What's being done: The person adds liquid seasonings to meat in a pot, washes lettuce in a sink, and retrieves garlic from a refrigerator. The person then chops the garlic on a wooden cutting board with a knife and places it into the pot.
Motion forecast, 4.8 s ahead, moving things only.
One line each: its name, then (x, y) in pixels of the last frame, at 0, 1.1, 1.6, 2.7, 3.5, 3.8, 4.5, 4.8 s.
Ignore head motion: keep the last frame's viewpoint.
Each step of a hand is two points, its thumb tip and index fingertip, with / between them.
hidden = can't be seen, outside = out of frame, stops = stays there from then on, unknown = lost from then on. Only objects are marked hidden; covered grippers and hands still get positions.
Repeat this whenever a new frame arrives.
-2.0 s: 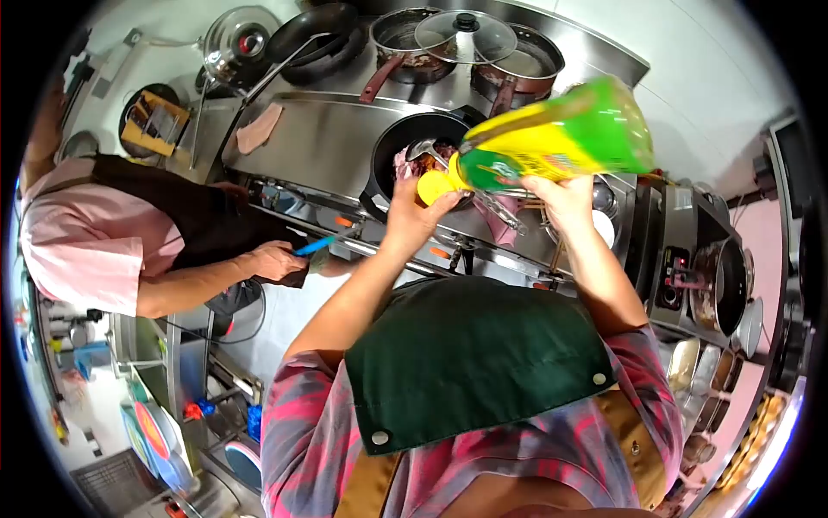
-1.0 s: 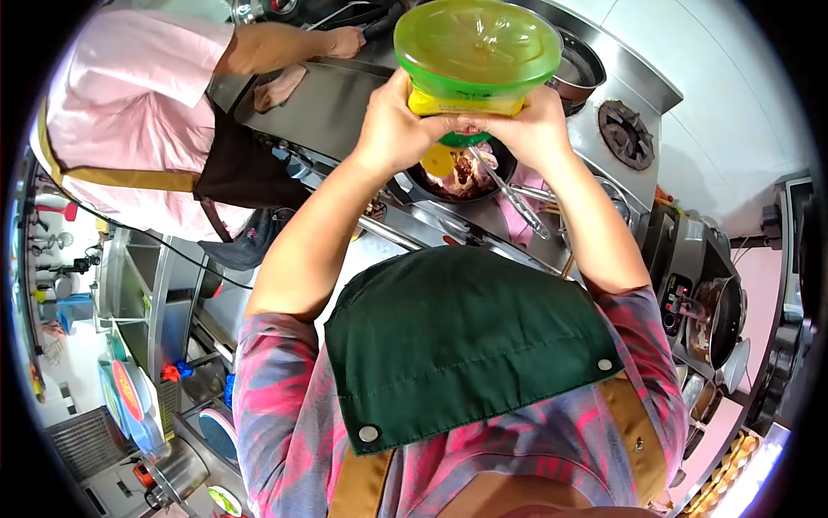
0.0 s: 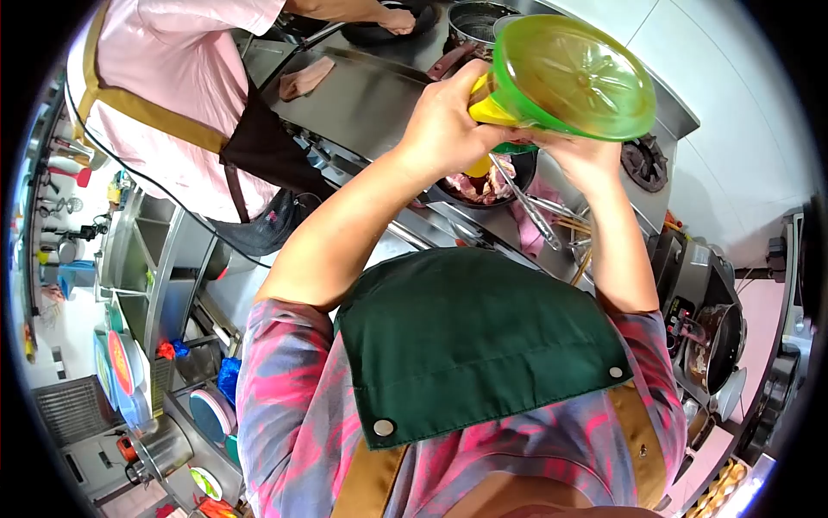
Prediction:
green and yellow oyster sauce bottle: (559, 88) (254, 279) (158, 309) hidden hidden hidden hidden hidden
left hand: (521, 138)/(504, 91) (231, 325)/(243, 293) (176, 352)/(179, 333) (127, 310)/(131, 312) unknown
right hand: (526, 129)/(548, 84) (264, 319)/(246, 286) (171, 347)/(163, 333) unknown

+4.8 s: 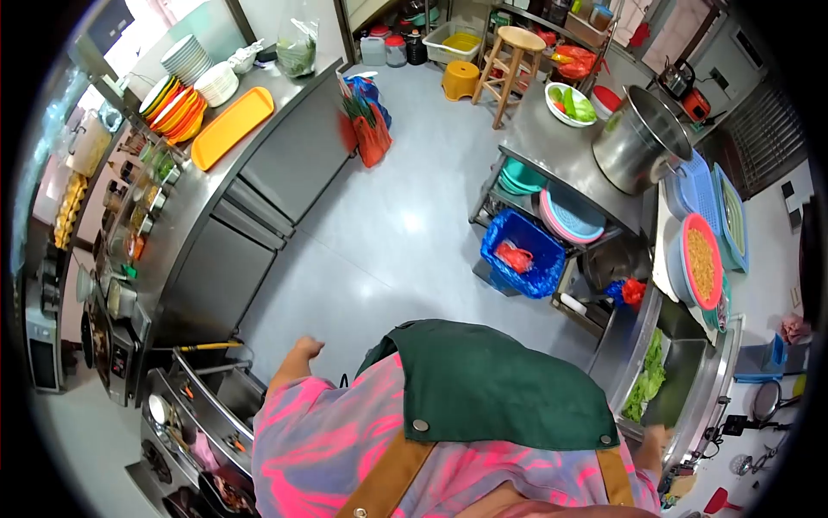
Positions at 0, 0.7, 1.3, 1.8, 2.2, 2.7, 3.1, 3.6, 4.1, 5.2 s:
stainless steel refrigerator door: (298, 153) (298, 153) (297, 146) (303, 150) (352, 144) (383, 119) (382, 119) (393, 127) (397, 124) (392, 112)
left hand: (323, 342)/(313, 346) (278, 199)/(267, 195) (250, 198)/(247, 201) (287, 214)/(278, 215) (314, 174)/(322, 177) (323, 196)/(321, 200) (313, 191)/(304, 186) (291, 178)/(283, 180) (283, 169)/(281, 172) (294, 110)/(295, 111)
right hand: (654, 425)/(664, 425) (473, 209)/(480, 208) (377, 107)/(356, 116) (347, 145)/(346, 154) (373, 125)/(379, 133) (387, 84)/(394, 88) (384, 72)/(388, 71) (389, 71)/(393, 69) (391, 68)/(399, 64) (394, 60)/(405, 57)

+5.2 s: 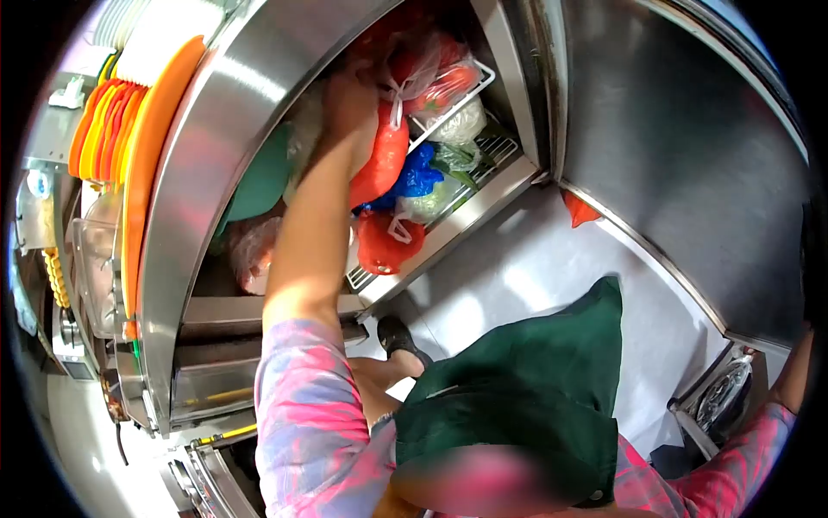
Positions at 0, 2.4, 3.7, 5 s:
stainless steel refrigerator door: (686, 162) hidden (626, 197) (626, 197)
clear plastic bag of peeled garlic: hidden hidden (350, 218) (484, 316)

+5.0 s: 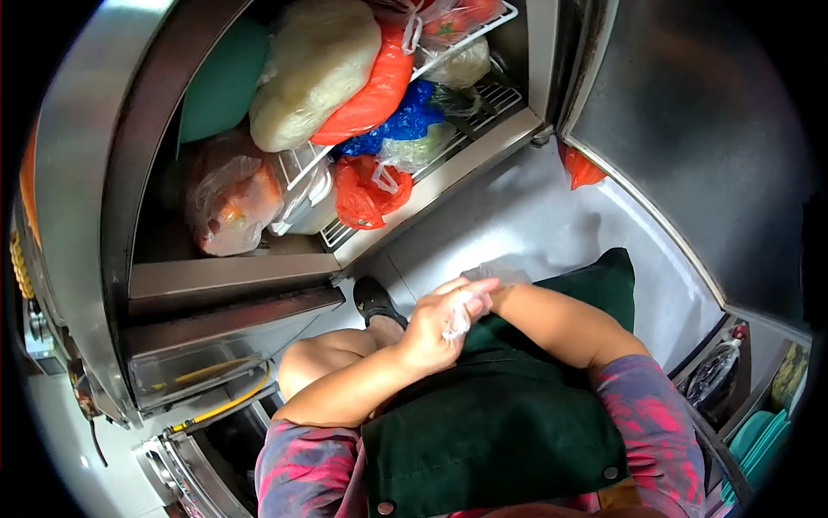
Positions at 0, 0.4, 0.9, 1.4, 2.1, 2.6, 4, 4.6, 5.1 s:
clear plastic bag of peeled garlic: (492, 278) (468, 322) (492, 252) (470, 277) (478, 262) (488, 270) (487, 298) (447, 238) (442, 246)
handful of peeled garlic cloves: hidden hidden hidden (502, 264) hidden hidden (551, 224) (473, 258) (486, 249)
left hand: (480, 302)/(495, 284) (477, 290)/(488, 282) (452, 266)/(454, 279) (446, 259)/(450, 274) (422, 248)/(435, 258) (474, 308)/(471, 293) (467, 252)/(468, 251) (455, 246)/(461, 231) (463, 254)/(468, 251)
right hand: (441, 312)/(444, 307) (441, 321)/(439, 319) (482, 282)/(478, 278) (492, 248)/(488, 253) (535, 263)/(544, 243) (449, 330)/(441, 326) (526, 211)/(521, 214) (459, 264)/(462, 248) (473, 251)/(473, 245)

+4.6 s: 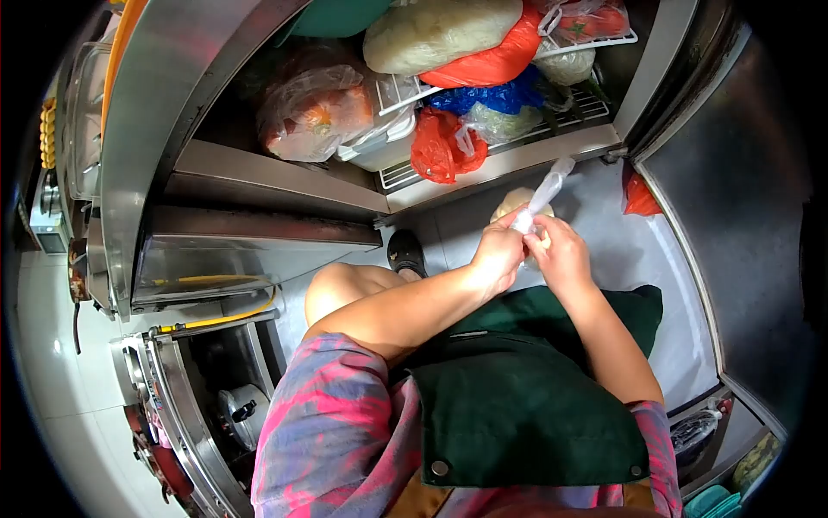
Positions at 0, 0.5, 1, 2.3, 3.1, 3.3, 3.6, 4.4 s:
stainless steel refrigerator door: (731, 227) (731, 227) (731, 227) (767, 239) (688, 293) (581, 204) (579, 94) hidden
clear plastic bag of peeled garlic: (524, 211) (515, 217) (605, 154) hidden hidden hidden hidden hidden
left hand: (529, 221)/(538, 209) (533, 231)/(536, 231) (548, 116)/(572, 114) unknown
right hand: (529, 239)/(536, 225) (542, 232)/(542, 227) (655, 224)/(645, 213) (576, 360)/(565, 368) outside outside outside unknown

